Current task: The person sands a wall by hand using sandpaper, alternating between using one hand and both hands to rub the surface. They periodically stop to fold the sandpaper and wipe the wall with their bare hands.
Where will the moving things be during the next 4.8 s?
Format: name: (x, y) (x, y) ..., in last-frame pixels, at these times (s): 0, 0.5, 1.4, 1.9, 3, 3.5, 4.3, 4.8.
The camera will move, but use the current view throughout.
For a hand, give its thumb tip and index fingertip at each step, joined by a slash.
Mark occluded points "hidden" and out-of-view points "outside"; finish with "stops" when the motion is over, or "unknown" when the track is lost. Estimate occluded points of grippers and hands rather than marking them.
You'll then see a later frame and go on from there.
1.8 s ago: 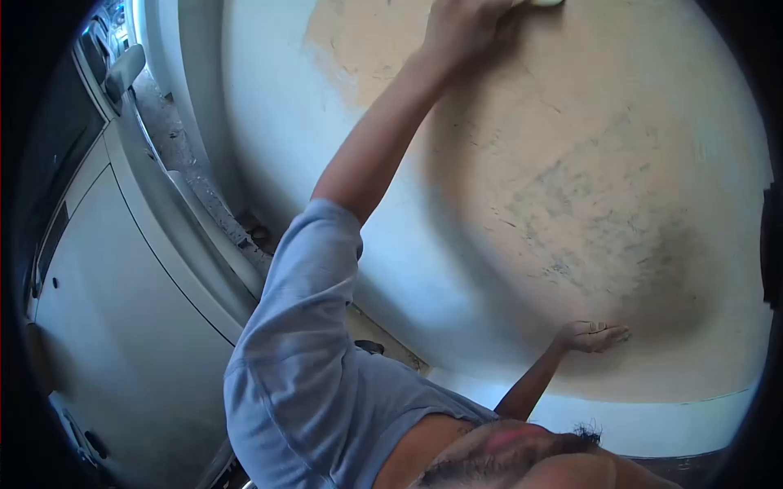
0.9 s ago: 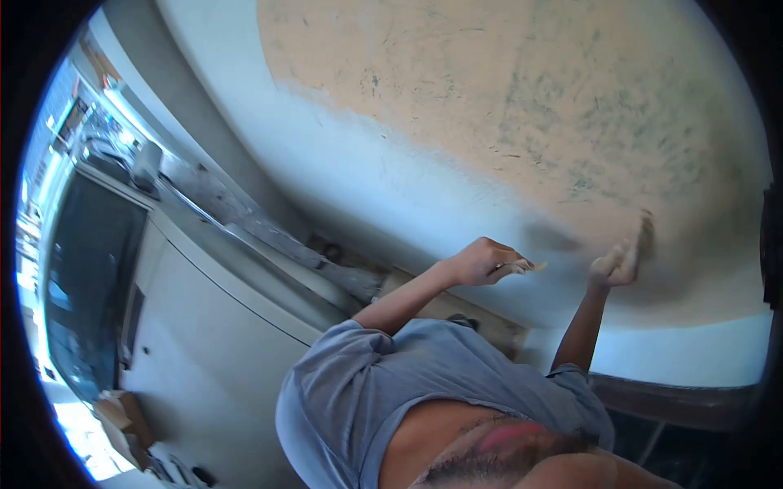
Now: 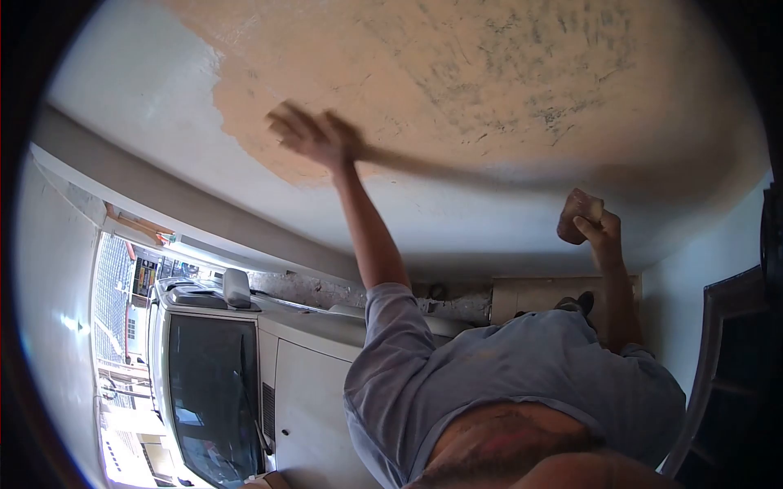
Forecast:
folded sheet of sandpaper: (579, 215) (553, 227) (564, 239) (492, 81) hidden hidden (481, 113) (585, 50)
left hand: (327, 108)/(282, 102) (481, 91)/(462, 39) (326, 42)/(275, 26) (332, 146)/(295, 140) unknown
right hand: (578, 217)/(576, 208) (562, 224)/(558, 227) (564, 245)/(557, 229) (505, 91)/(479, 67) unknown

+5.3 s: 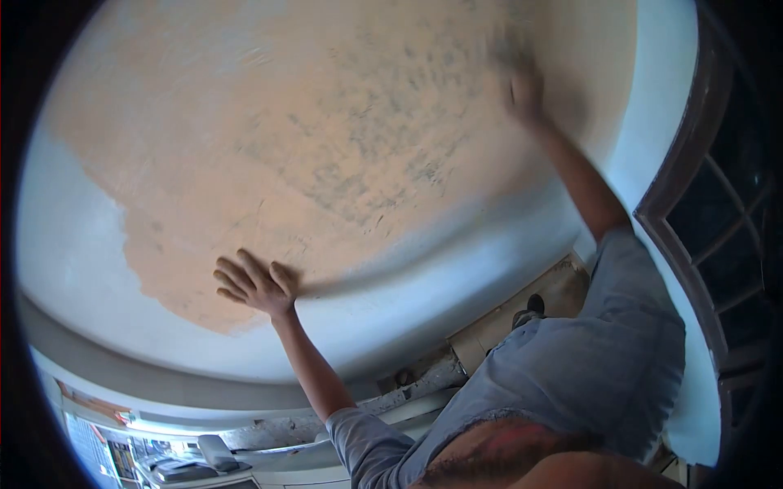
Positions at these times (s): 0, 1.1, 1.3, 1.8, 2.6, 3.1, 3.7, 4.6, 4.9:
folded sheet of sandpaper: (510, 51) hidden hidden (487, 26) (414, 107) (348, 149) (242, 88) (306, 232) (340, 196)
left hand: (273, 264)/(236, 250) (273, 263)/(234, 250) (271, 263)/(234, 251) (272, 262)/(239, 248) (303, 250)/(277, 230) unknown
right hand: (503, 69)/(488, 51) outside (507, 22)/(495, 2) (467, 32)/(464, 6) (415, 141)/(397, 122) (351, 166)/(326, 149) (268, 119)/(234, 98) (315, 239)/(292, 232) (345, 205)/(319, 195)

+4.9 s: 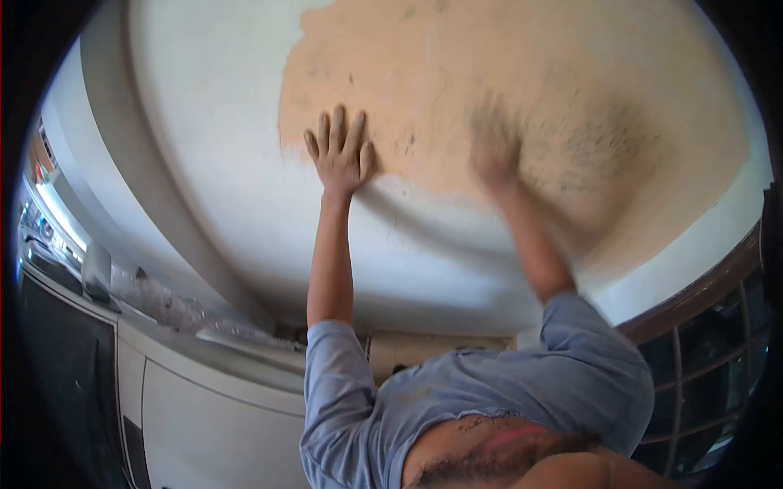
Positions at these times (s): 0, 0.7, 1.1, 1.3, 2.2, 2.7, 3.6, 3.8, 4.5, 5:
folded sheet of sandpaper: (489, 122) (551, 169) (599, 190) (685, 147) (679, 183) (677, 217) (690, 202) (730, 150) hidden hidden
left hand: (368, 141)/(361, 114) (377, 144)/(362, 115) (455, 139)/(428, 107) (495, 143)/(480, 106) (519, 153)/(508, 115) (528, 153)/(522, 117) (529, 154)/(522, 121) (526, 155)/(520, 120) (521, 158)/(511, 123) (521, 162)/(512, 129)
right hand: (484, 131)/(476, 106) (551, 174)/(541, 159) (590, 197)/(589, 184) (678, 150)/(682, 137) (671, 190)/(676, 177) (677, 209)/(682, 202) (694, 197)/(700, 191) (722, 151)/(724, 149) (740, 110)/(735, 119) unknown

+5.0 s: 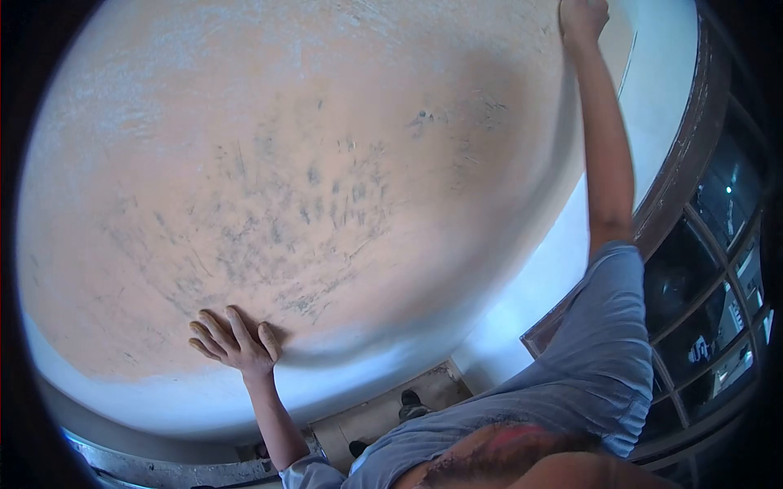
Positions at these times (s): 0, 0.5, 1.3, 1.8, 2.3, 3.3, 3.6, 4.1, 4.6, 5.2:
folded sheet of sandpaper: hidden hidden (441, 137) outside outside (143, 60) (158, 282) (108, 223) (251, 408) (172, 344)
left hand: (260, 323)/(225, 303) (262, 326)/(233, 302) (262, 329)/(243, 305) unknown
right hand: outside/(571, 2) outside (403, 160)/(412, 118) outside unknown

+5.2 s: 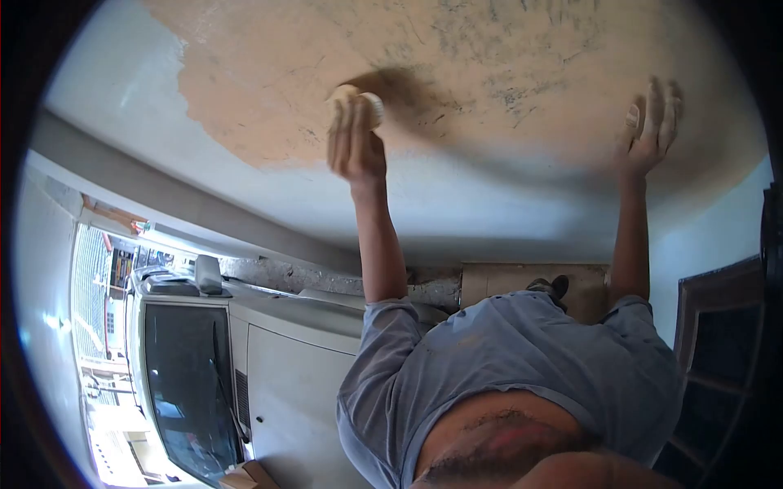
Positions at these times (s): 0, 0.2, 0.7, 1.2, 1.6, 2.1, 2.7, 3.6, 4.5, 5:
folded sheet of sandpaper: (358, 108) (358, 80) (391, 123) (348, 133) (355, 165) (291, 172) (332, 152) (408, 146) (387, 52) (386, 40)
left hand: (360, 112)/(361, 99) (365, 85)/(362, 65) (393, 126)/(388, 111) (355, 132)/(344, 122) (364, 164)/(359, 156) (299, 170)/(288, 163) (341, 151)/(332, 140) (400, 140)/(398, 127) (406, 70)/(392, 51) (404, 59)/(393, 35)
right hand: (632, 107)/(650, 84) (631, 104)/(649, 82) (637, 105)/(655, 83) (638, 106)/(653, 84) (630, 103)/(651, 83) (630, 105)/(651, 86) (628, 102)/(651, 82) (668, 123)/(686, 104) (670, 129)/(689, 112) (683, 141)/(692, 119)

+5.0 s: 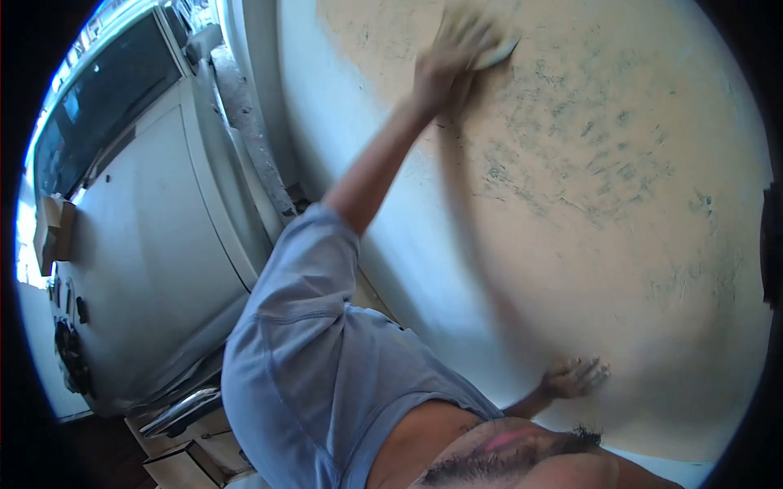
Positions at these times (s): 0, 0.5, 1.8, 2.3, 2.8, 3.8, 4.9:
folded sheet of sandpaper: (483, 44) (508, 73) (682, 219) (713, 270) (634, 301) (559, 227) (540, 48)
left hand: (475, 66)/(491, 46) (499, 97)/(510, 79) (669, 235)/(688, 217) (697, 307)/(718, 295) (621, 302)/(646, 297) (554, 225)/(570, 217) (524, 65)/(538, 46)
right hand: (576, 360)/(602, 358) (578, 366)/(600, 363) (576, 372)/(591, 365) stops

